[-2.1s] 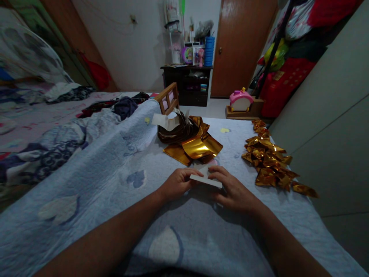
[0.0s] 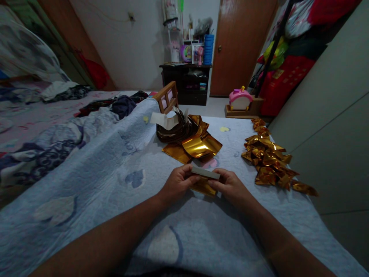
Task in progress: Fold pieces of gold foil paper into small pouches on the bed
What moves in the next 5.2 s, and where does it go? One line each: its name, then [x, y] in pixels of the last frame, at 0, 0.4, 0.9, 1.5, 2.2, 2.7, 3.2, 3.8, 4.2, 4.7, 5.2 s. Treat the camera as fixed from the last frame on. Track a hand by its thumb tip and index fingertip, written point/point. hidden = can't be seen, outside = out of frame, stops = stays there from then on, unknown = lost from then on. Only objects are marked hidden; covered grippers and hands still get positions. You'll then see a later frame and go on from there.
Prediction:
right hand: [208, 183]/[209, 181] [207, 181]/[204, 180] [208, 180]/[209, 186] [208, 180]/[212, 187] [210, 178]/[212, 187] [210, 177]/[212, 188] [210, 179]/[212, 187] [210, 179]/[214, 188] [210, 179]/[213, 187] [211, 178]/[211, 183] [213, 174]/[212, 179]

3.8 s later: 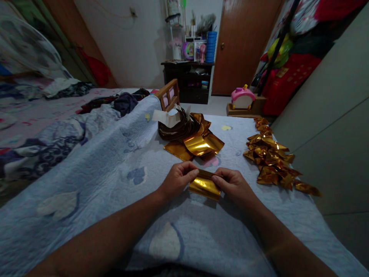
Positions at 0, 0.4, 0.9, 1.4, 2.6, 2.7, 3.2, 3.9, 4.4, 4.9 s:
left hand: [201, 172]/[198, 175] [201, 172]/[198, 175] [201, 171]/[199, 175] [200, 175]/[199, 178] [202, 182]/[204, 184] [204, 185]/[205, 184] [207, 194]/[205, 182] [204, 203]/[205, 183] stops
right hand: [212, 178]/[216, 186] [212, 178]/[215, 185] [213, 176]/[213, 181] [214, 173]/[214, 177] [214, 173]/[212, 174] [213, 173]/[210, 176] [208, 183]/[209, 180] [204, 191]/[208, 179] [218, 189]/[215, 163] [227, 187]/[219, 163]

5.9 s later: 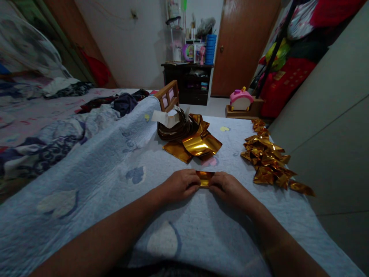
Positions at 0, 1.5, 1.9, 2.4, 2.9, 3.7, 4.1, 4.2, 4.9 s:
left hand: [198, 186]/[201, 188] [196, 183]/[195, 185] [196, 183]/[195, 184] [196, 183]/[195, 184] [200, 186]/[201, 186] [202, 192]/[202, 194] [200, 184]/[199, 184] [199, 184]/[197, 184] [196, 186]/[195, 184]
right hand: [211, 187]/[209, 191] [212, 182]/[211, 187] [212, 182]/[211, 186] [211, 182]/[211, 186] [211, 182]/[212, 185] [207, 183]/[203, 186] [204, 181]/[202, 182] [204, 182]/[202, 182] [205, 181]/[201, 163]

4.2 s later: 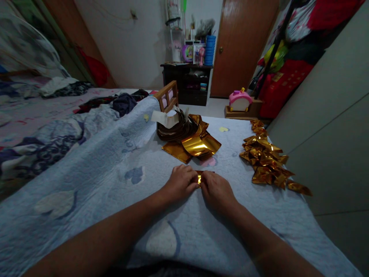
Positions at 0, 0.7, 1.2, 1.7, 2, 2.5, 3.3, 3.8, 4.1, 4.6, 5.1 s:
gold foil sheet with white backing: [201, 178] [201, 179] [204, 179] [203, 179] [203, 179] [203, 178] [206, 180] [205, 183] [207, 185] [208, 181] [209, 175]
left hand: [198, 185]/[196, 184] [195, 186]/[194, 184] [194, 186]/[194, 184] [195, 187]/[194, 184] [196, 189]/[194, 185] [197, 187]/[197, 169] [199, 179]/[196, 181] [204, 180]/[197, 182] [205, 182]/[198, 185] [202, 177]/[205, 174] [200, 178]/[201, 172]
right hand: [203, 182]/[201, 182] [204, 181]/[200, 163] [215, 183]/[211, 163] [215, 185]/[210, 182] [211, 185]/[208, 181] [209, 185]/[205, 183] [213, 182]/[208, 180] [206, 181]/[211, 183] [206, 181]/[210, 184] [216, 173]/[219, 178] [208, 189]/[201, 173]

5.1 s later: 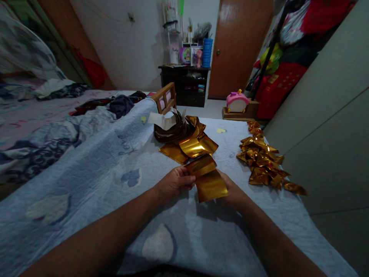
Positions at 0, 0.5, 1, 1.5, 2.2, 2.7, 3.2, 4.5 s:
gold foil sheet with white backing: [206, 177] [201, 170] [206, 170] [207, 176] [204, 173] [199, 169] [202, 168] [198, 170]
left hand: [197, 180]/[198, 173] [204, 184]/[204, 181] [203, 182]/[198, 167] [198, 181]/[201, 170] [198, 174]/[197, 173] [194, 171]/[193, 170] [191, 172]/[197, 170] [194, 175]/[198, 173]
right hand: [205, 190]/[197, 175] [202, 178]/[201, 176] [208, 174]/[207, 172] [212, 177]/[206, 174] [212, 176]/[206, 173] [209, 180]/[205, 171] [211, 178]/[208, 177] [205, 178]/[205, 181]

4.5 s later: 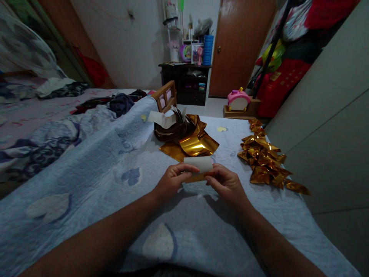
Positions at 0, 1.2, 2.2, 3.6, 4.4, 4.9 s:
left hand: [194, 173]/[198, 172] [201, 177]/[197, 175] [199, 176]/[192, 178] [200, 174]/[201, 175] [204, 179]/[205, 172] [198, 171]/[199, 176]
right hand: [206, 177]/[206, 180] [208, 172]/[206, 174] [208, 172]/[210, 177] [206, 175]/[203, 170] stops

